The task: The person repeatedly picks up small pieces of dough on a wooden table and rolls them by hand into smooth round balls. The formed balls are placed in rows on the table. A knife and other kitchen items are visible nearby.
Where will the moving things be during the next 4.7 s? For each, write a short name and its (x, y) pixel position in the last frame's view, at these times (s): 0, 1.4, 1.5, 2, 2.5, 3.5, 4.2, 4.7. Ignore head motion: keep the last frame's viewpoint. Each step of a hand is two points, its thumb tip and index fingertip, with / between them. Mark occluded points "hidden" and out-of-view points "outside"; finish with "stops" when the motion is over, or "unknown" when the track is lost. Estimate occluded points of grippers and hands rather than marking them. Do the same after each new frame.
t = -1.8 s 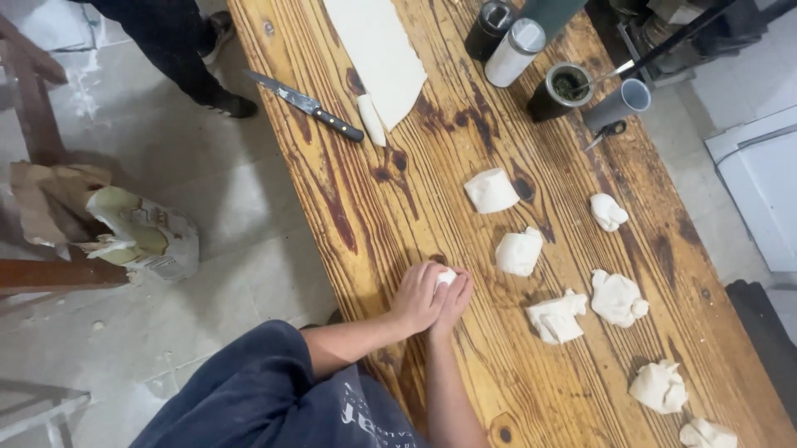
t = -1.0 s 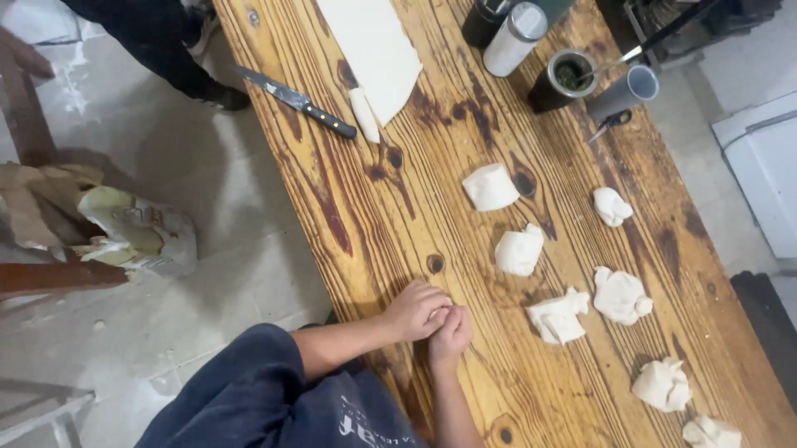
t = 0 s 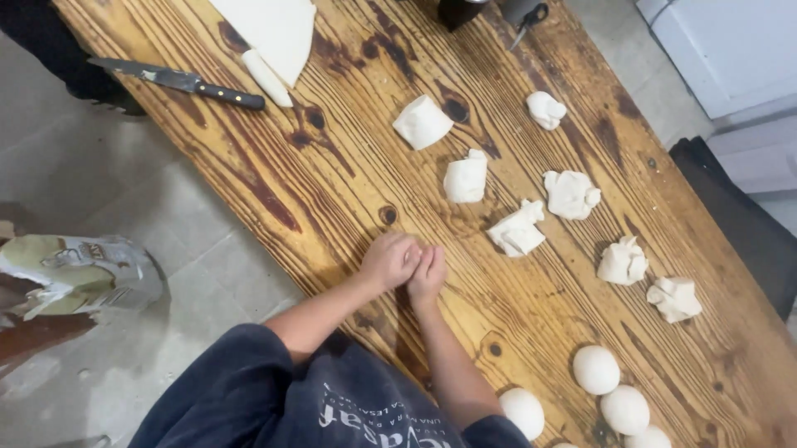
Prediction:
white dough piece: hidden (386, 266) (412, 271) (420, 252) (393, 248) (419, 290) (535, 328) (535, 328)
left hand: (418, 252)/(413, 254) (391, 254)/(402, 230) (413, 264)/(422, 238) (418, 243)/(430, 221) (392, 237)/(406, 217) (423, 265)/(443, 248) (522, 257)/(541, 234) (547, 239)/(539, 224)
right hand: (430, 251)/(419, 251) (389, 260)/(399, 234) (404, 269)/(417, 246) (412, 244)/(424, 225) (392, 244)/(412, 223) (460, 292)/(438, 266) (509, 381)/(512, 367) (463, 326)/(464, 316)

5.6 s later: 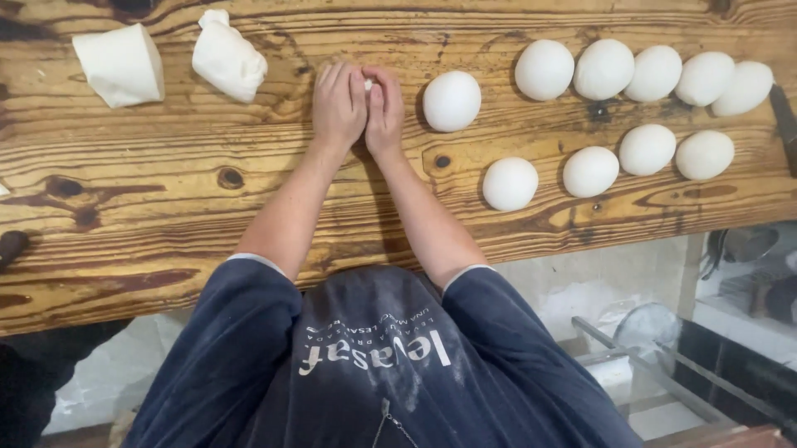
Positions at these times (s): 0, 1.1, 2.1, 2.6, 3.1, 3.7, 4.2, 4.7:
white dough piece: (366, 91) (313, 149) (307, 181) (304, 190) (299, 173) (308, 174) (304, 180) hidden
left hand: (357, 75)/(362, 85) (285, 141)/(298, 138) (286, 191)/(292, 172) (264, 200)/(266, 177) (246, 187)/(250, 159) (292, 181)/(292, 166) (253, 187)/(279, 170) (296, 181)/(309, 195)
right hand: (377, 87)/(369, 70) (340, 123)/(320, 127) (331, 162)/(326, 158) (333, 157)/(328, 162) (327, 145)/(310, 149) (326, 161)/(314, 154) (340, 158)/(330, 155) (307, 175)/(305, 182)

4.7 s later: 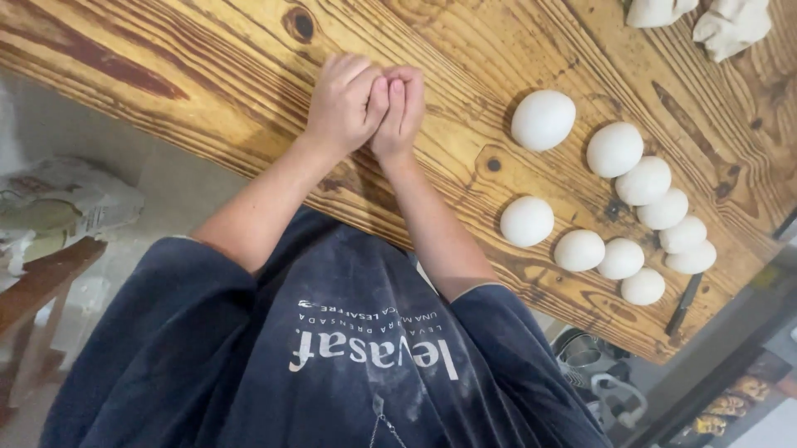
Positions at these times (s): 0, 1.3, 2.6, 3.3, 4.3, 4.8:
white dough piece: hidden (383, 134) (408, 159) (420, 141) (403, 104) (370, 102)
left hand: (384, 81)/(374, 104) (380, 111)/(377, 114) (402, 158)/(404, 148) (416, 142)/(415, 105) (399, 98)/(416, 69) (350, 87)/(367, 62)
right hand: (397, 83)/(383, 88) (412, 117)/(387, 118) (429, 154)/(414, 143) (428, 141)/(425, 110) (402, 115)/(412, 76) (369, 108)/(385, 63)

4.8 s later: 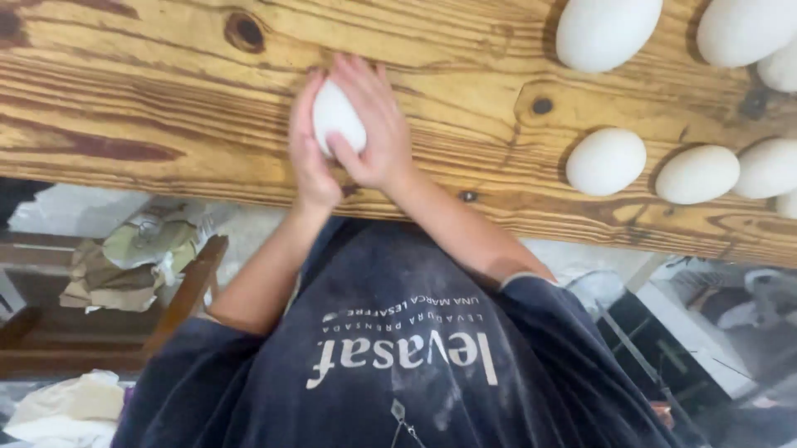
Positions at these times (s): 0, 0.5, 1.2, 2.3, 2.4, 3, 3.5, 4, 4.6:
white dough piece: (337, 118) (364, 105) (360, 114) (389, 101) (379, 95) (367, 86) (373, 50) (356, 72) outside
left hand: (302, 121)/(319, 70) (305, 82)/(345, 36) (329, 127)/(333, 68) (371, 112)/(374, 60) (366, 116)/(367, 62) (351, 117)/(343, 53) (363, 68)/outside (196, 139)/(163, 100) (107, 110)/(65, 66)
right hand: (339, 124)/(343, 60) (399, 121)/(389, 56) (391, 99)/(357, 59) (395, 114)/(397, 56) (374, 109)/(370, 58) (362, 104)/(357, 53) (365, 61)/(361, 5) (366, 105)/(374, 49) outside

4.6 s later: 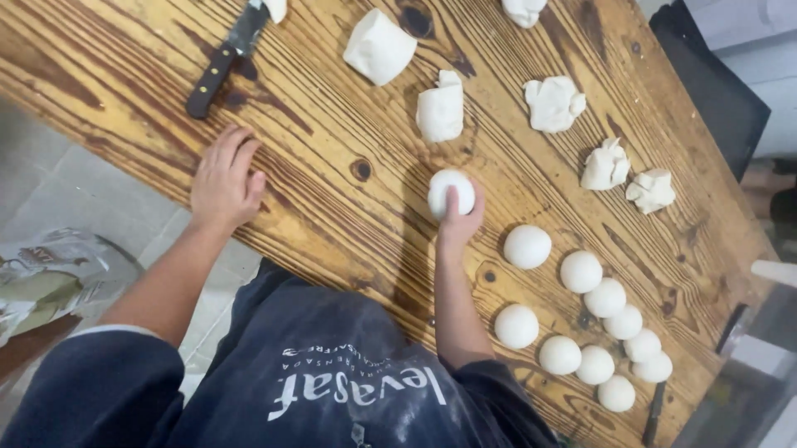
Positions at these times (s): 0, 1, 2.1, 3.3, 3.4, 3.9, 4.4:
white dough piece: (451, 195) (494, 167) stops
white dough piece: (440, 109) (425, 131) (331, 246) (378, 198) (377, 197) (380, 200) (365, 198)
left hand: (264, 172)/(257, 140) (272, 173)/(258, 145) (322, 208)/(340, 216) (357, 179)/(352, 166) (373, 173)/(366, 170) (371, 180)/(362, 161) (362, 180)/(354, 167)
right hand: (447, 188)/(470, 179) (425, 107)/(444, 100) (362, 188)/(350, 177) (399, 165)/(376, 163) (402, 171)/(385, 167) (393, 159)/(374, 161) (384, 169)/(367, 173)

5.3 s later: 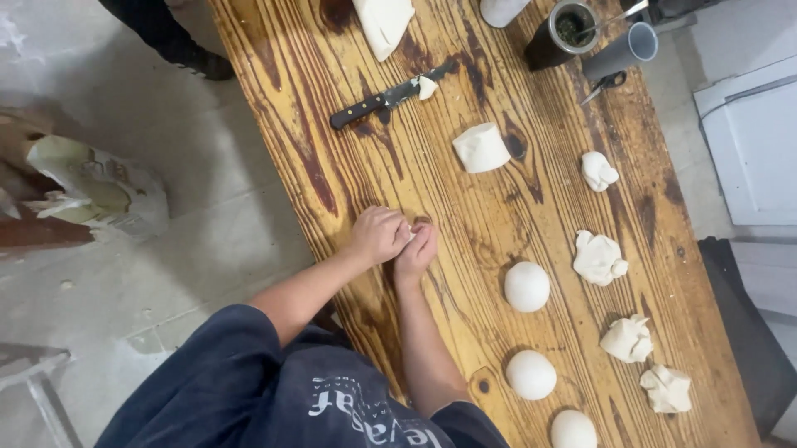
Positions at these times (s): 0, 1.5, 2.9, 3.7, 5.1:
white dough piece: (408, 235) (416, 218) (442, 207) (439, 238) (425, 254)
left hand: (411, 228)/(398, 236) (419, 218)/(411, 216) (436, 204)/(438, 200) (442, 228)/(437, 228) (435, 251)/(427, 246)
right hand: (432, 229)/(414, 233) (436, 209)/(418, 209) (459, 225)/(459, 217) (447, 240)/(441, 237) (452, 246)/(431, 246)

